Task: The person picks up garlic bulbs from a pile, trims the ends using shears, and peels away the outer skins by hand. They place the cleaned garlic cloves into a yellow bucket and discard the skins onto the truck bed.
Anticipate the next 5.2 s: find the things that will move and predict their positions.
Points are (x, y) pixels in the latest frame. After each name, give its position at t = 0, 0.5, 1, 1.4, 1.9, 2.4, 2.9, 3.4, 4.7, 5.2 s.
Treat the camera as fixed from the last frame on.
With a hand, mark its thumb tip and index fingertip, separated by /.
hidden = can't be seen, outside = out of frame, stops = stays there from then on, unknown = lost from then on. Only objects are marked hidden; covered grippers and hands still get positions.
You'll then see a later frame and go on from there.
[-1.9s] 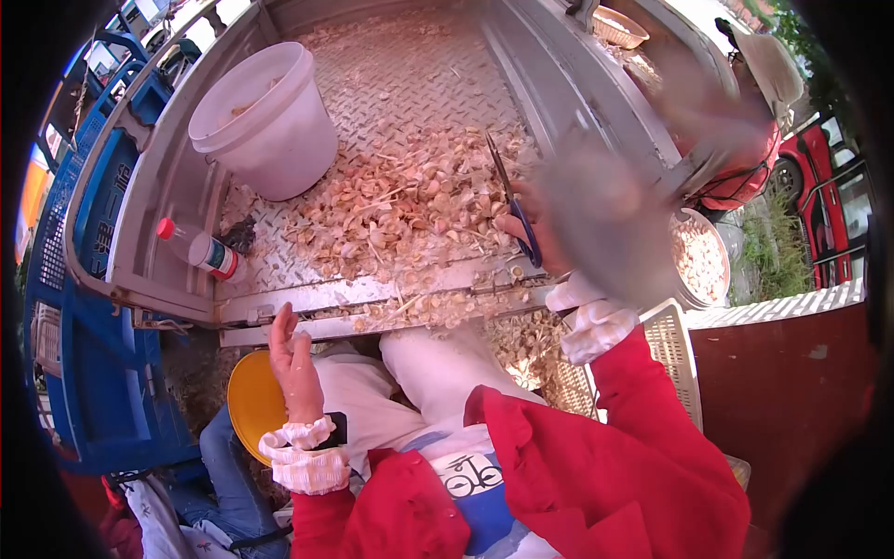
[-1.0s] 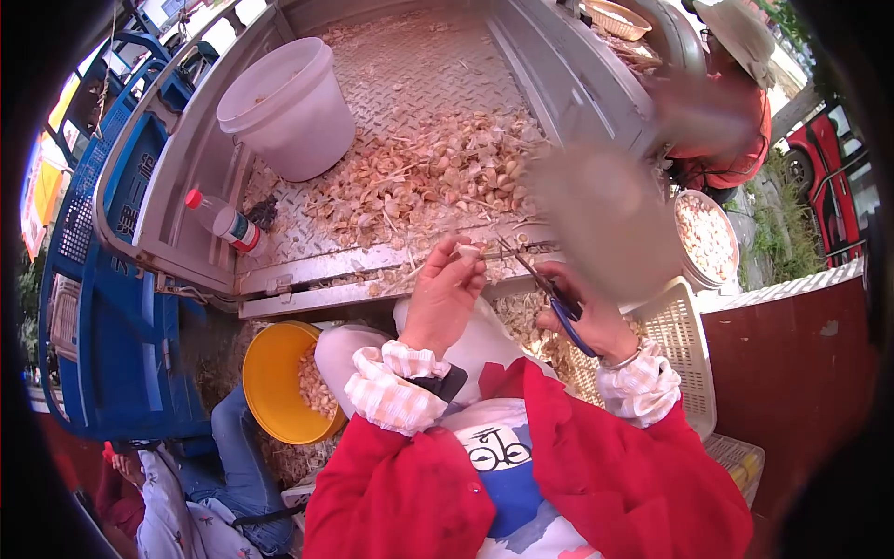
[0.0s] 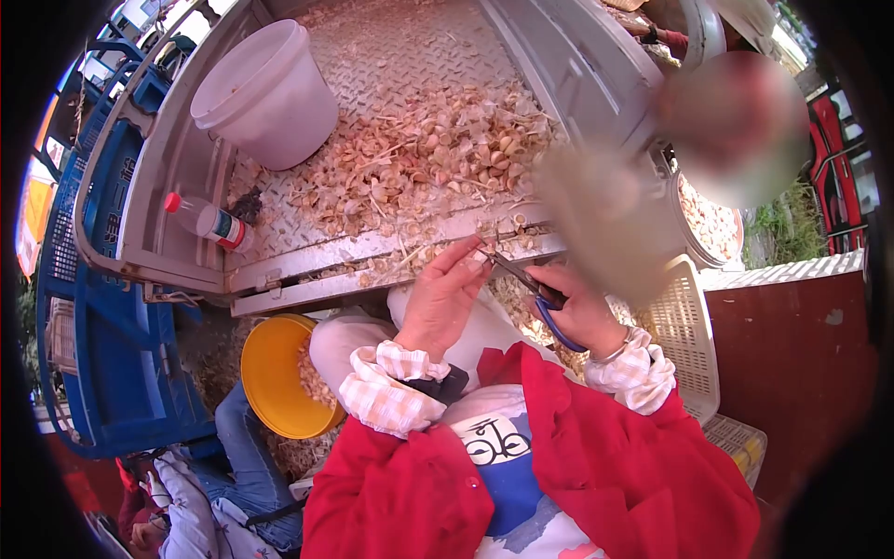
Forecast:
blue-handled shears: (538, 292) (537, 248) (470, 155) (458, 155) (518, 216) (527, 184) (459, 162) (462, 167) (544, 231) (455, 153)
small garlic clove: (481, 257) (437, 205) hidden hidden hidden hidden hidden hidden hidden hidden
small garlic clove: hidden hidden hidden (420, 196) (455, 228) (294, 342) hidden hidden hidden hidden
small garlic clove: hidden hidden hidden hidden hidden hidden hidden (453, 173) (485, 259) hidden
left hand: (473, 265)/(475, 237) (438, 211)/(439, 197) (443, 190)/(438, 178) (410, 177)/(419, 175) (448, 219)/(465, 214) (287, 330)/(294, 322) (270, 324)/(272, 313) (459, 172)/(467, 165) (475, 247)/(487, 238) (438, 223)/(454, 212)
right hand: (530, 302)/(526, 270) (518, 273)/(533, 240) (472, 170)/(475, 142) (455, 169)/(455, 141) (501, 245)/(494, 199) (524, 196)/(525, 164) (467, 169)/(455, 139) (460, 189)/(447, 153) (523, 249)/(530, 208) (470, 162)/(457, 131)

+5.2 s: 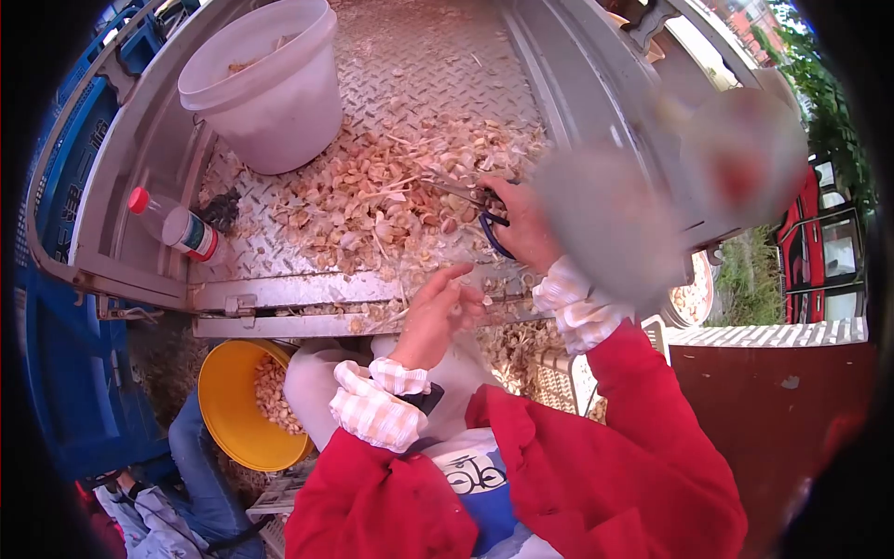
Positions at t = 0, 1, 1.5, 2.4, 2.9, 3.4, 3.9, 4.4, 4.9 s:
blue-handled shears: (481, 204) (511, 214) (460, 219) (531, 308) (551, 330) (436, 214) (447, 238) (544, 368) (552, 378)
small garlic clove: hidden hidden hidden (487, 320) (391, 360) hidden hidden hidden hidden
small garlic clove: hidden hidden hidden hidden hidden hidden hidden (488, 323) (507, 335)
left hand: (455, 281)/(471, 268) (436, 280)/(444, 260) (422, 284)/(432, 271) (482, 324)/(485, 317) (383, 360)/(407, 353) (261, 404)/(247, 393) (404, 296)/(404, 270) (476, 332)/(480, 309) (507, 346)/(505, 325)
right hand: (494, 216)/(489, 180) (508, 225)/(510, 187) (478, 234)/(471, 202) (519, 343)/(524, 297) (526, 360)/(540, 302) (436, 223)/(438, 197) (438, 253)/(438, 221) (527, 395)/(546, 341) (540, 391)/(543, 367)

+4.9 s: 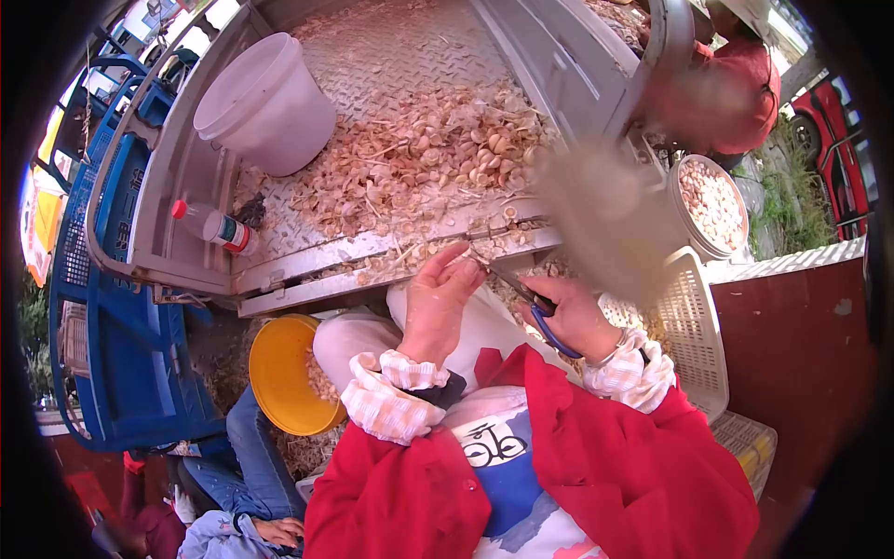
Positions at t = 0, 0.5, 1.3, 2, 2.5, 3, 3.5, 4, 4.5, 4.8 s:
blue-handled shears: (532, 299) (535, 288) (550, 252) (550, 248) (527, 262) (529, 232) (532, 247) (448, 157) (468, 176) (477, 197)
pale garlic clove: hidden hidden hidden (480, 193) (478, 226) (438, 221) hidden hidden hidden hidden
pale garlic clove: hidden hidden hidden hidden hidden hidden hidden hidden (455, 201) (469, 220)
left hand: (470, 265)/(469, 248) (478, 252)/(479, 239) (482, 184)/(477, 168) (477, 190)/(484, 188) (475, 232)/(483, 218) (440, 217)/(449, 214) (452, 185)/(451, 175) (424, 186)/(419, 172) (437, 195)/(457, 193) (449, 213)/(469, 203)
right hand: (520, 313)/(521, 289) (520, 304)/(519, 299) (542, 267)/(551, 243) (525, 277)/(537, 232) (512, 281)/(518, 241) (509, 246)/(521, 224) (523, 265)/(531, 237) (464, 168)/(449, 144) (453, 200)/(455, 165) (467, 225)/(465, 183)

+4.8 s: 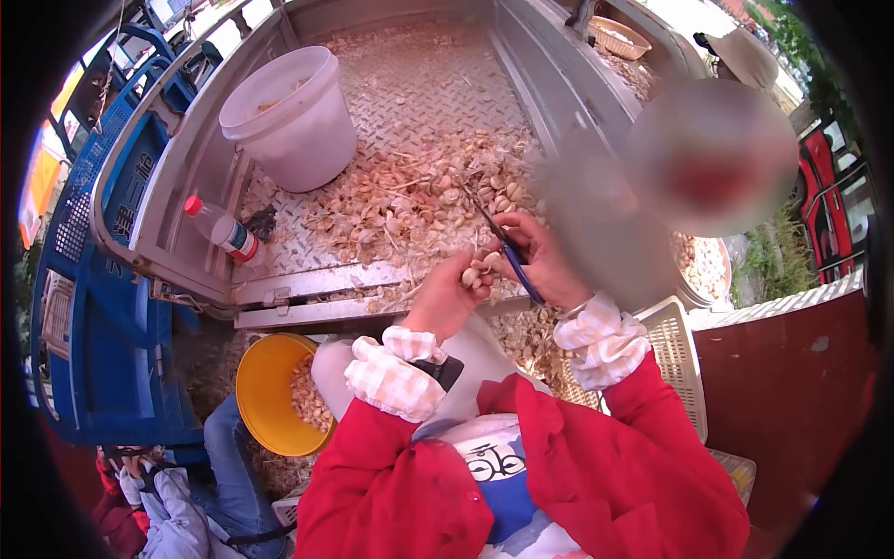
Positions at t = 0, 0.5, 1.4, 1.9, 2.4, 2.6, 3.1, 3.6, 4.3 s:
blue-handled shears: (503, 240) (549, 305) (533, 286) (536, 232) (545, 248) (560, 274) (569, 291) (541, 296) (547, 331)
pale garlic clove: (493, 261) (488, 277) (340, 324) hidden hidden hidden hidden hidden hidden
large pale garlic clove: hidden hidden hidden hidden hidden hidden hidden (484, 239) (493, 278)
left hand: (475, 253)/(492, 246) (487, 280)/(491, 266) (338, 330)/(339, 312) (274, 396)/(255, 387) (464, 223)/(464, 205) (498, 219)/(502, 198) (500, 213)/(496, 201) (485, 247)/(482, 224) (492, 281)/(485, 265)
right hand: (492, 266)/(493, 226) (532, 333)/(547, 287) (507, 308)/(526, 268) (529, 237)/(542, 225) (541, 258)/(544, 240) (556, 285)/(557, 263) (559, 306)/(566, 283) (527, 328)/(544, 280) (538, 349)/(545, 312)

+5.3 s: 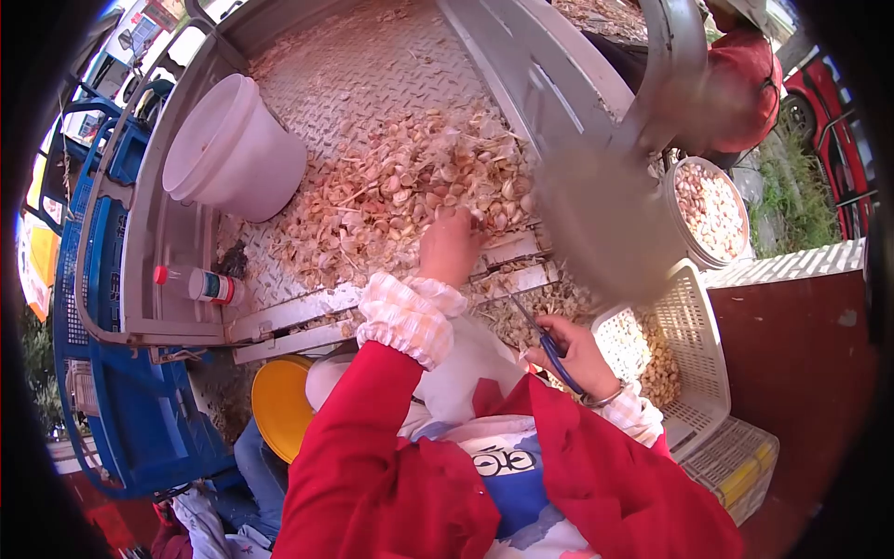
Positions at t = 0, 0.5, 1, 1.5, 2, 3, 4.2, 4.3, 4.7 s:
blue-handled shears: (545, 341) (532, 366) (528, 364) (523, 355) (523, 357) (501, 321) (530, 320) (506, 317) (586, 347)
large pale garlic clove: (493, 288) (520, 276) hidden hidden hidden hidden hidden hidden hidden
large pale garlic clove: hidden hidden hidden hidden (377, 215) (434, 276) (472, 304) (481, 310) (477, 309)
left hand: (479, 234)/(468, 226) (523, 246)/(540, 241) (388, 244)/(395, 228) (412, 231)/(404, 223) (370, 194)/(382, 198) (446, 284)/(425, 274) (458, 303)/(489, 297) (467, 304)/(499, 298) (461, 305)/(485, 299)
right hand: (526, 357)/(536, 328) (518, 377)/(521, 354) (520, 376)/(517, 352) (515, 370)/(515, 346) (516, 371)/(515, 347) (484, 354)/(498, 296) (517, 339)/(532, 294) (508, 339)/(515, 293) (561, 360)/(584, 322)

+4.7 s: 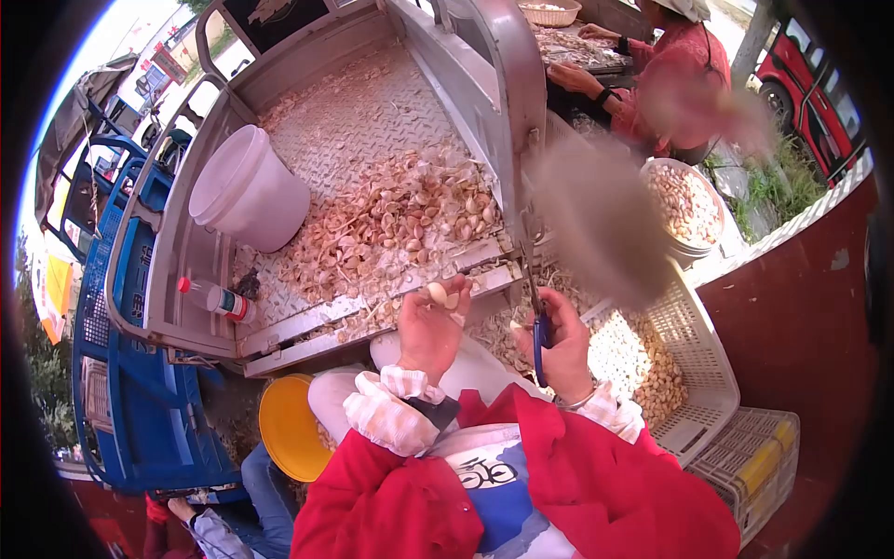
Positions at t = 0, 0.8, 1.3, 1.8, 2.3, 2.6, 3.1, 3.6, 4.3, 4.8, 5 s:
blue-handled shears: (538, 319) (441, 297) (444, 300) (503, 331) (522, 319) (497, 277) (485, 299) (486, 302) (515, 283) (521, 295) (523, 289)
pinkish garlic clove: hidden hidden hidden hidden hidden (447, 224) (437, 262) (430, 267) hidden hidden hidden
left hand: (425, 291)/(444, 284) (415, 315)/(426, 308) (201, 168)/(188, 159) (459, 208)/(457, 195) (467, 199)/(462, 189) (436, 225)/(436, 213) (426, 266)/(433, 254) (420, 267)/(429, 260) (449, 221)/(446, 212) (458, 222)/(453, 216) (448, 218)/(441, 216)
right hand: (515, 332)/(533, 296) (426, 321)/(439, 280) (429, 316)/(438, 283) (485, 340)/(498, 316) (506, 330)/(518, 302) (480, 300)/(497, 264) (471, 322)/(483, 282) (467, 314)/(470, 310) (494, 299)/(503, 286) (499, 302)/(512, 286) (502, 294)/(516, 276)

